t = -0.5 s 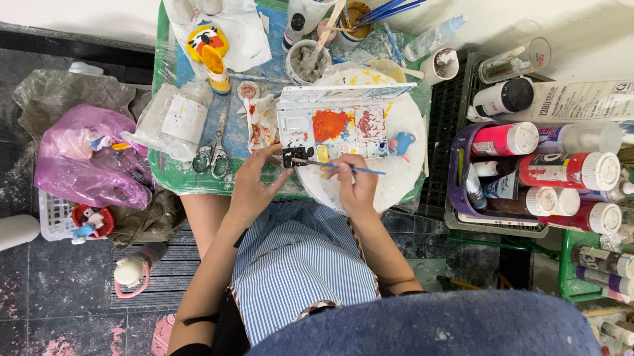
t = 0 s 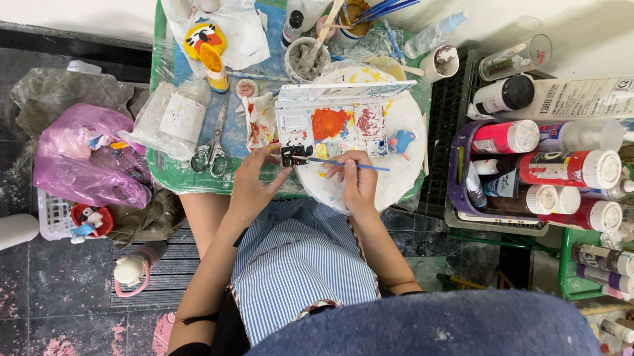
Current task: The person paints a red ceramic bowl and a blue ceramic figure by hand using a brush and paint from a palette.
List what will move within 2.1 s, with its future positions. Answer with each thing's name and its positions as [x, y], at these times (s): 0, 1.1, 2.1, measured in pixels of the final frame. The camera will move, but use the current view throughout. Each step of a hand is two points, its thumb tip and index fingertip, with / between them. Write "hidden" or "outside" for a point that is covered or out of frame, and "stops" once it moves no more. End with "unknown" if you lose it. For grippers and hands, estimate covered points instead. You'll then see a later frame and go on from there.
thin blue paintbrush: [344, 164] [412, 169] [418, 187]
right hand: [349, 161]/[341, 160] [424, 169]/[419, 168] [426, 188]/[422, 184]

